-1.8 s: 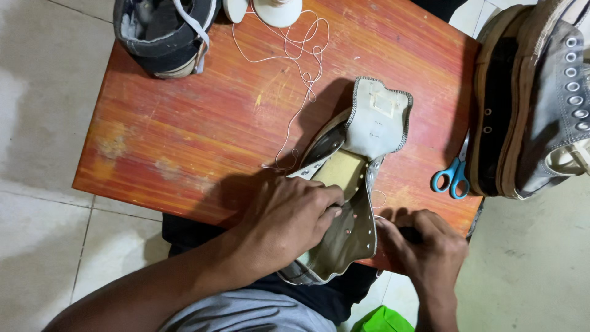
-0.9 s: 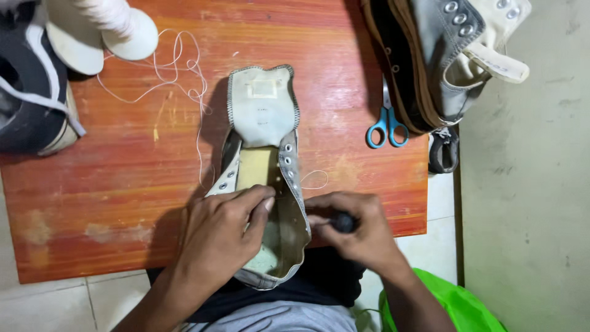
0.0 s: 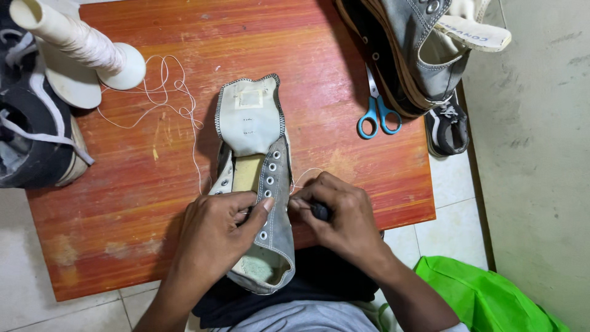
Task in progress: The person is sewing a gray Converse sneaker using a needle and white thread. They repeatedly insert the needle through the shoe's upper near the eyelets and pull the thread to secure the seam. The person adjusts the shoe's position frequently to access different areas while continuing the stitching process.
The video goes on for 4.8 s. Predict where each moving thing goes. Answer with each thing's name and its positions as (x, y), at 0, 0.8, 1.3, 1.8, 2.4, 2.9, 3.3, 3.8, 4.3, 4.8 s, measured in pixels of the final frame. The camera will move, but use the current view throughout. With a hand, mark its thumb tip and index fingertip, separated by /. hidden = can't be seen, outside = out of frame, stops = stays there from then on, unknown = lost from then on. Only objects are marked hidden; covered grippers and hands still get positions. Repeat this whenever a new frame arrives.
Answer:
gray Converse sneaker: (254, 186) (252, 187) (250, 187) (244, 188) (241, 191) (239, 190) stops
black-handled sewing awl: (319, 210) (321, 198) (322, 197) (332, 181) (311, 209) (321, 190) (311, 205) (303, 228) (296, 228) (398, 211)
white sewing thread: (189, 113) (187, 114) (184, 114) (175, 101) (174, 97) (171, 95) (171, 95) (167, 95) (159, 95) (157, 96)
left hand: (272, 201)/(236, 228) (270, 202)/(229, 226) (267, 203)/(227, 228) (249, 209)/(210, 232) (241, 210)/(203, 235) (240, 208)/(202, 233) (240, 210)/(202, 234) (235, 212)/(200, 234) (239, 209)/(215, 232) (241, 209)/(208, 232)
right hand: (300, 207)/(296, 204) (289, 202)/(295, 207) (291, 206)/(301, 215) (304, 184)/(315, 185) (272, 216)/(275, 207) (294, 192)/(298, 195) (286, 211)/(292, 212) (279, 228)/(272, 210) (279, 224)/(276, 221) (390, 201)/(377, 201)

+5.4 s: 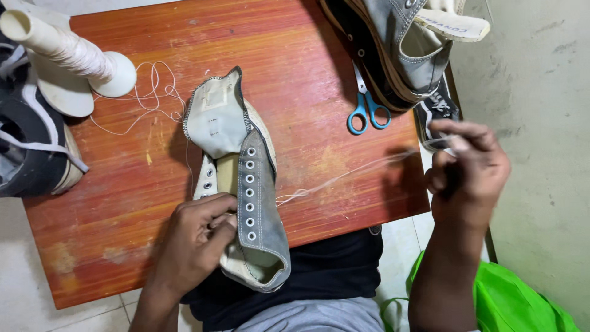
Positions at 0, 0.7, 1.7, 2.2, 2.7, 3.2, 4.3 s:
gray Converse sneaker: (240, 181) (240, 180) (243, 173) (246, 163) (249, 167) (243, 170) (191, 195)
black-handled sewing awl: (451, 175) (315, 199) (339, 190) (337, 191) (339, 194) (340, 201) (276, 218)
white sewing thread: (166, 101) (165, 102) (155, 105) (155, 105) (155, 106) (162, 104) (116, 105)
left hand: (236, 219)/(236, 235) (247, 216)/(253, 217) (172, 171)/(163, 181) (304, 193)/(268, 173) (269, 187)/(268, 176) (260, 184)/(266, 175) (177, 205)/(176, 204)
right hand: (454, 141)/(452, 133) (301, 202)/(297, 191) (308, 187)/(315, 195) (309, 191)/(316, 197) (311, 193)/(316, 198) (310, 202)/(315, 212) (245, 220)/(253, 229)

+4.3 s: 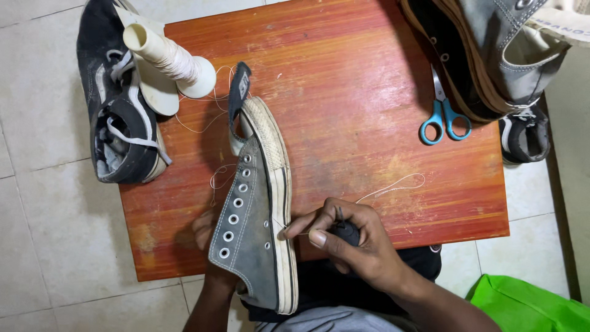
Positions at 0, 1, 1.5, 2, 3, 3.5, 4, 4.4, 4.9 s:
gray Converse sneaker: (258, 198) (307, 191) (311, 188) (314, 191) (314, 192) (309, 185) stops
black-handled sewing awl: (344, 232) (407, 211) (368, 216) (382, 200) (378, 201) (378, 199) (376, 198) (376, 199) (386, 275)
white sewing thread: (210, 115) (241, 120) (241, 122) (241, 118) (234, 109) stops
left hand: (246, 207)/(243, 205) (309, 227)/(338, 218) (327, 196)/(368, 183) (314, 209)/(330, 181) (324, 209)/(328, 193) (338, 227)/(333, 208) (358, 264)/(324, 253) (357, 264)/(327, 241) (324, 270)/(322, 263)
right hand: (314, 232)/(319, 241) (375, 201)/(378, 209) (336, 206)/(343, 206) (335, 195)/(347, 165) (349, 191)/(348, 170) (354, 184)/(350, 169) (347, 188)/(346, 170) (346, 189)/(341, 171) (341, 292)/(343, 263)

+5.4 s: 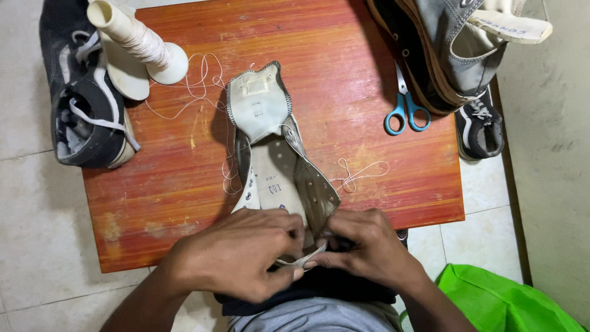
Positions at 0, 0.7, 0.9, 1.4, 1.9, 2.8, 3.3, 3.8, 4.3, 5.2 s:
gray Converse sneaker: (277, 169) (274, 169) (279, 167) (283, 170) (277, 169) (283, 178) (279, 179) (279, 179) (286, 179) (312, 162)
black-handled sewing awl: (339, 243) (375, 201) (362, 199) (364, 198) (354, 204) (343, 231) (338, 230) (338, 230) (342, 231) (367, 200)
white sewing thread: (206, 94) (206, 94) (209, 94) (210, 93) (212, 97) (227, 103) stops
left hand: (299, 276)/(286, 263) (321, 181)/(285, 198) (317, 152)/(284, 187) (290, 182)/(285, 195) (341, 166)/(282, 186) (280, 189)/(291, 183) (276, 189)/(286, 183) (276, 190)/(286, 185) (285, 190)/(293, 188) (306, 197)/(325, 181)
right hand: (308, 263)/(334, 246) (342, 193)/(336, 182) (333, 189)/(327, 172) (337, 187)/(327, 170) (357, 173)/(335, 172) (319, 230)/(316, 213) (313, 226)/(310, 209) (313, 225)/(310, 210) (320, 221)/(315, 209) (347, 193)/(345, 192)

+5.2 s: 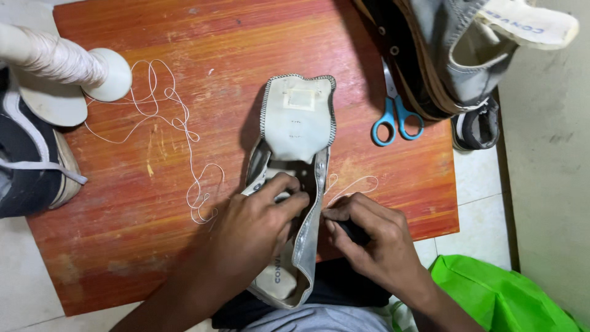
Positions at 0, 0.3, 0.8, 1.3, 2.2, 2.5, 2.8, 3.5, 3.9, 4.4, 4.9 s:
gray Converse sneaker: (290, 184) (291, 180) (283, 181) (282, 189) (280, 192) (281, 193) (284, 191) (275, 197) (280, 193) stops
black-handled sewing awl: (352, 231) (341, 231) (336, 227) (337, 216) (338, 216) (337, 218) (337, 217) (336, 215) (336, 222) (335, 222) (341, 225)
white sewing thread: (181, 124) (174, 123) (168, 126) (166, 128) (166, 131) (168, 133) (171, 130) (147, 149) (170, 133) stops
left hand: (286, 224)/(306, 205) (289, 211)/(304, 204) (293, 210)/(297, 205) (291, 204)/(300, 200) (271, 212)/(281, 208) (279, 208)/(280, 214) (285, 212)/(285, 213) (291, 279)/(289, 276) (280, 218)/(288, 201) (282, 221)/(289, 194) (282, 224)/(287, 219)
right hand: (329, 223)/(328, 220) (322, 223)/(332, 226) (317, 222)/(334, 225) (314, 220)/(325, 218) (318, 216)/(335, 219) (312, 220)/(332, 223) (314, 218)/(333, 222) (312, 214)/(334, 218) (313, 217)/(331, 221) (314, 218)/(329, 221) (326, 226)/(322, 210)

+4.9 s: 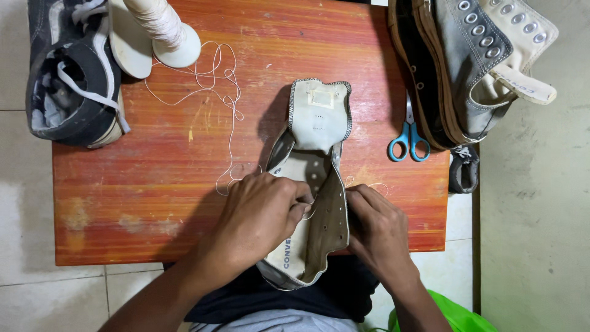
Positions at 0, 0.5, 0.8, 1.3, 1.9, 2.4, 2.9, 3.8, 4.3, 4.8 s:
gray Converse sneaker: (309, 180) (311, 181) (310, 181) (307, 183) (296, 179) (298, 180) (297, 187) (274, 161) stops
black-handled sewing awl: (355, 219) (378, 216) (392, 225) (399, 227) (393, 213) (359, 222) (361, 227) (444, 238) (420, 238) (453, 209)
white sewing thread: (230, 103) (229, 104) (230, 103) (237, 104) (252, 105) (247, 106) (249, 106) (360, 202) (344, 198) (388, 186)
left hand: (303, 208)/(308, 206) (312, 203)/(311, 195) (308, 196)/(316, 188) (294, 204)/(319, 190) (287, 203)/(302, 193) (287, 201)/(307, 196) (285, 204)/(301, 194) (375, 228)/(376, 211) (350, 250)/(345, 248) (348, 253)/(339, 251)
right hand: (341, 219)/(341, 203) (351, 206)/(366, 210) (368, 215)/(388, 223) (362, 221)/(366, 213) (365, 212)/(365, 214) (344, 219)/(338, 213) (333, 226)/(336, 228) (432, 222)/(421, 229) (378, 229)/(387, 197) (440, 187)/(442, 197)

